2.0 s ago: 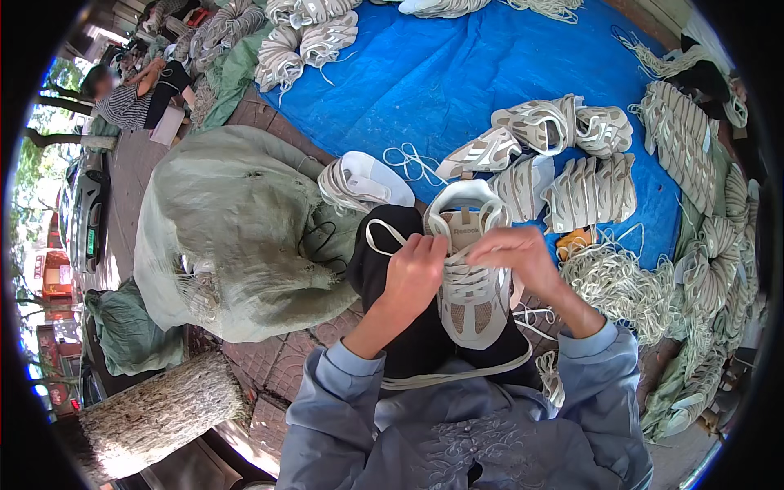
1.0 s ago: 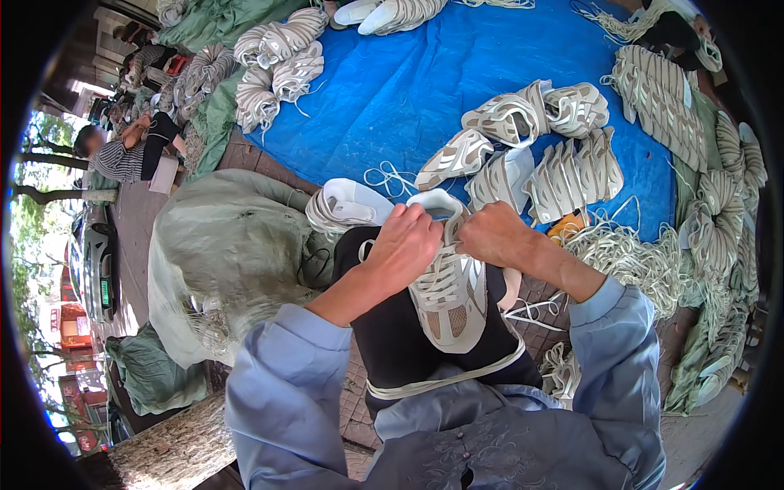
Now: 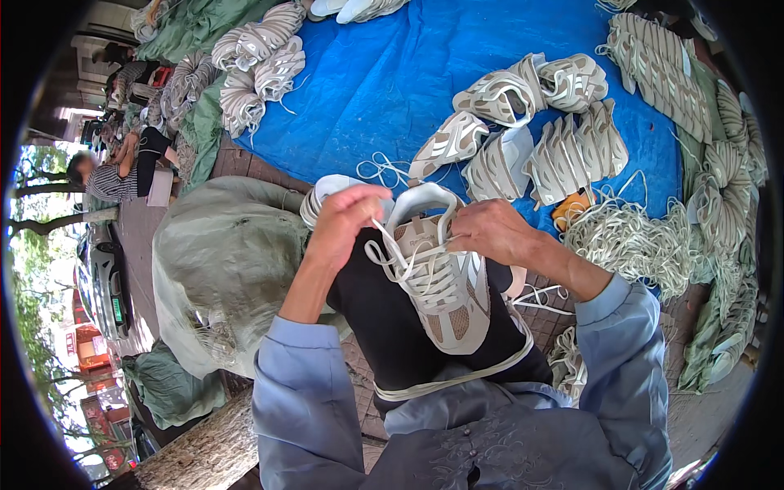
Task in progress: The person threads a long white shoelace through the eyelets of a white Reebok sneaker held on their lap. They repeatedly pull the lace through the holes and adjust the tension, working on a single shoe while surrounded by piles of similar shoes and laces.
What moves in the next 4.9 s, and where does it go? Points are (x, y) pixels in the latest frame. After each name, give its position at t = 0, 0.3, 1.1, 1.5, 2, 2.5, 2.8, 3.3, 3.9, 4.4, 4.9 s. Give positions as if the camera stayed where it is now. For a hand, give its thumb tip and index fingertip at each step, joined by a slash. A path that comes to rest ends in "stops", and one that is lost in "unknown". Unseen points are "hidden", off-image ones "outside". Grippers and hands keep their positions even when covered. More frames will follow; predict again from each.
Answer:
white and beige sneaker: (441, 272) (444, 276) (436, 273) (436, 268) (470, 237) (512, 180) (459, 257) (399, 261) hidden hidden hidden
white and beige sneaker: (448, 145) (448, 145) (448, 145) (448, 145) (448, 145) (448, 145) (457, 141) (389, 89) (472, 250) (442, 268) (442, 268)
white shoelace: (419, 265) (424, 270) (412, 263) (406, 264) (462, 235) (500, 182) (436, 278) hidden hidden hidden hidden
left hand: (375, 198)/(387, 194) (430, 218)/(434, 216) (313, 180)/(313, 172) (241, 100)/(243, 97) (330, 198)/(333, 192) (401, 153)/(396, 155) (452, 149)/(442, 140) (352, 87)/(362, 77) (431, 242)/(438, 232) (434, 340)/(434, 327) (466, 392)/(467, 379)
right hand: (457, 245)/(465, 237) (456, 244)/(463, 238) (456, 238)/(452, 230) (483, 224)/(473, 207) (499, 201)/(479, 176) (543, 143)/(528, 112) (483, 277)/(473, 244) (440, 289)/(418, 249) (520, 240)/(511, 195) (514, 279)/(510, 258) (514, 365)/(520, 364)

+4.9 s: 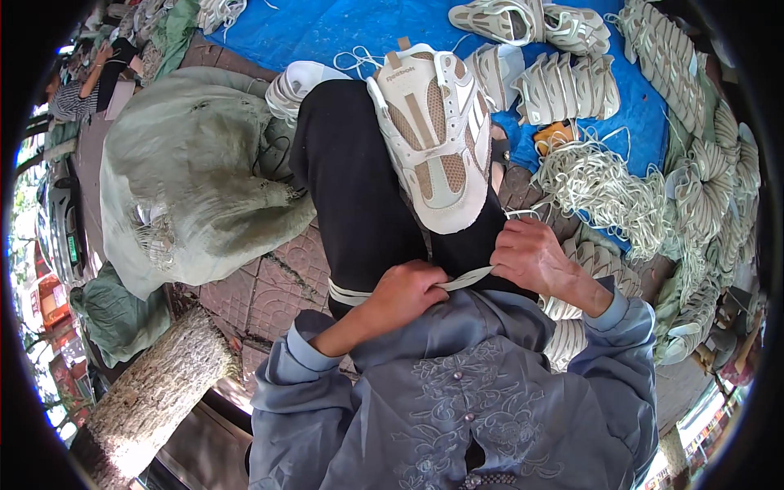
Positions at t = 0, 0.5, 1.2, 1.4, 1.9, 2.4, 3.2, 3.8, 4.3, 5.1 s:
white and beige sneaker: (432, 137) (432, 137) (432, 137) (432, 137) (432, 137) (432, 137) (432, 137) (432, 137) (418, 137) (416, 133)
white shoelace: (466, 279) (488, 262) (476, 228) (477, 183) (498, 170) (491, 151) (461, 147) (486, 136) (445, 137) (427, 158)
left hand: (442, 295)/(443, 280) (468, 273)/(472, 269) (393, 271)/(396, 276) (317, 253)/(327, 256) (306, 201)/(310, 215) (418, 142)/(424, 170) (426, 154)/(453, 180) (467, 207)/(463, 179) (437, 251)/(454, 221) (445, 244)/(456, 214)
right hand: (501, 267)/(509, 264) (510, 259)/(505, 251) (566, 188)/(563, 189) (637, 146)/(635, 152) (670, 188)/(673, 191) (572, 121)/(556, 92) (508, 175)/(499, 154) (501, 169)/(497, 163) (448, 158)/(445, 152) (439, 165)/(440, 160)

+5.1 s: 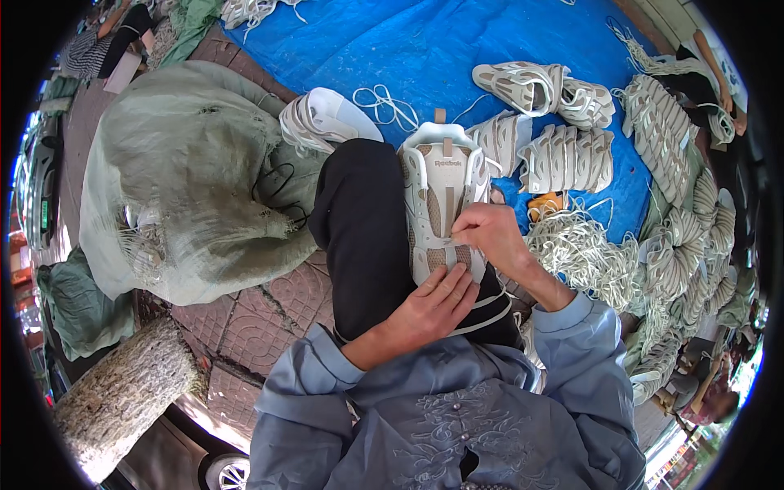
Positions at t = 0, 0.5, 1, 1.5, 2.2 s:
left hand: (454, 310)/(470, 286) (458, 310)/(475, 285) (449, 284)/(460, 265) (435, 235)/(434, 232) (423, 229)/(419, 233)
right hand: (460, 238)/(461, 233) (476, 231)/(475, 231) (469, 225)/(465, 224) (466, 223)/(468, 220) (474, 238)/(474, 219)

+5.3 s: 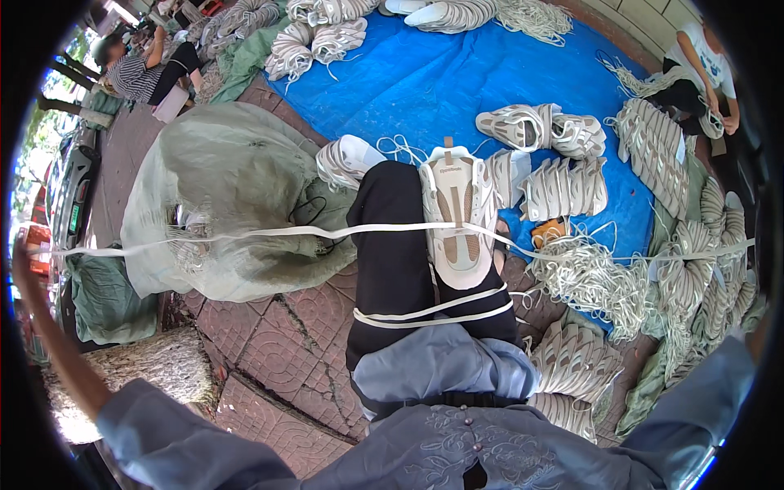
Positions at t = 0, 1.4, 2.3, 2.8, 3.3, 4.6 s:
white and beige sneaker: (459, 216) (453, 216) (451, 217) (448, 217) stops
white shoelace: (456, 225) (440, 235) (444, 237) (434, 237) (432, 241) (426, 255)
left hand: (43, 264)/(44, 254) (428, 242)/(431, 238) (436, 250)/(439, 231) (429, 238)/(431, 223) (417, 257)/(417, 238) (417, 260)/(413, 246)
right hand: (743, 151)/(738, 128) (451, 238)/(439, 218) (450, 247)/(436, 221) (454, 239)/(438, 221) (435, 230)/(436, 222) (436, 238)/(433, 231)

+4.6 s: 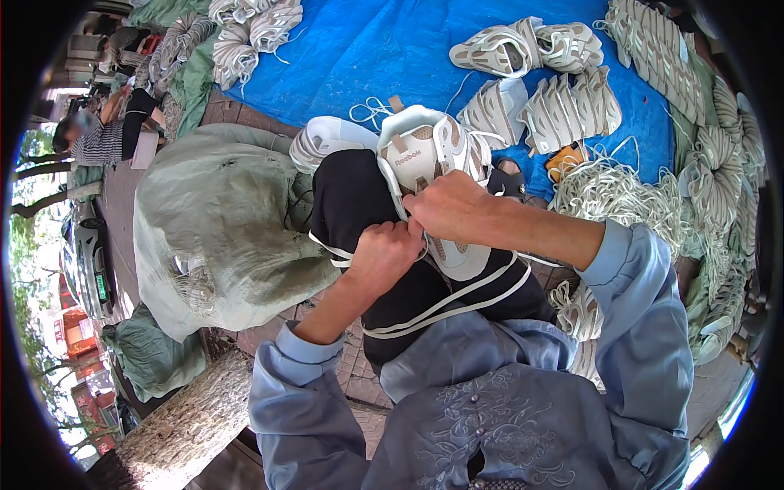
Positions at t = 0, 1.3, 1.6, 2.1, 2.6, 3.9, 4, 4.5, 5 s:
white shoelace: (425, 239) (430, 234) (427, 230) (434, 224) (440, 214) (442, 213) (431, 212) (464, 208) (463, 207)
left hand: (418, 244)/(408, 232) (428, 240)/(415, 229) (426, 242)/(418, 221) (428, 233)/(428, 222) (436, 231)/(431, 223) (420, 213)/(417, 211) (376, 212)/(386, 214) (451, 185)/(446, 185) (457, 187)/(445, 198)
right hand: (432, 217)/(426, 208) (439, 228)/(427, 212) (436, 229)/(426, 212) (439, 209)/(436, 201) (446, 209)/(437, 195) (449, 185)/(443, 179) (472, 185)/(469, 180) (481, 214)/(481, 209) (477, 206)/(478, 203)

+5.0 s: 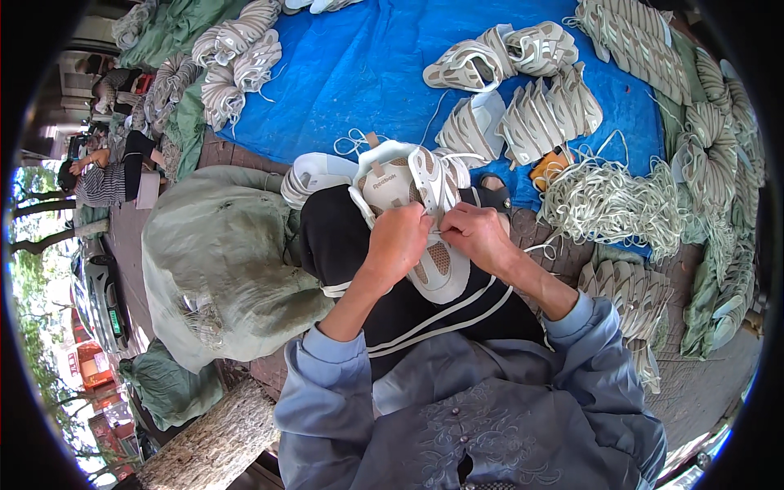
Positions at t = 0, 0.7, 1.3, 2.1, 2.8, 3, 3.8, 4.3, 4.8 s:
white shoelace: (435, 235) (436, 232) (435, 237) (428, 251) (449, 233) (433, 241) (410, 221) (408, 225) (341, 189)
left hand: (427, 217)/(419, 228) (432, 217)/(431, 236) (429, 222)/(427, 220) (424, 234)/(427, 234) (448, 222)/(438, 220) (439, 224)/(433, 224) (385, 196)/(397, 192) (395, 203)/(411, 195) (212, 80)/(248, 62)
right hand: (448, 233)/(450, 230) (441, 234)/(440, 216) (450, 232)/(453, 228) (452, 239)/(448, 234) (458, 230)/(463, 218) (449, 234)/(458, 226) (418, 224)/(418, 216) (412, 216)/(415, 215) (382, 242)/(354, 201)

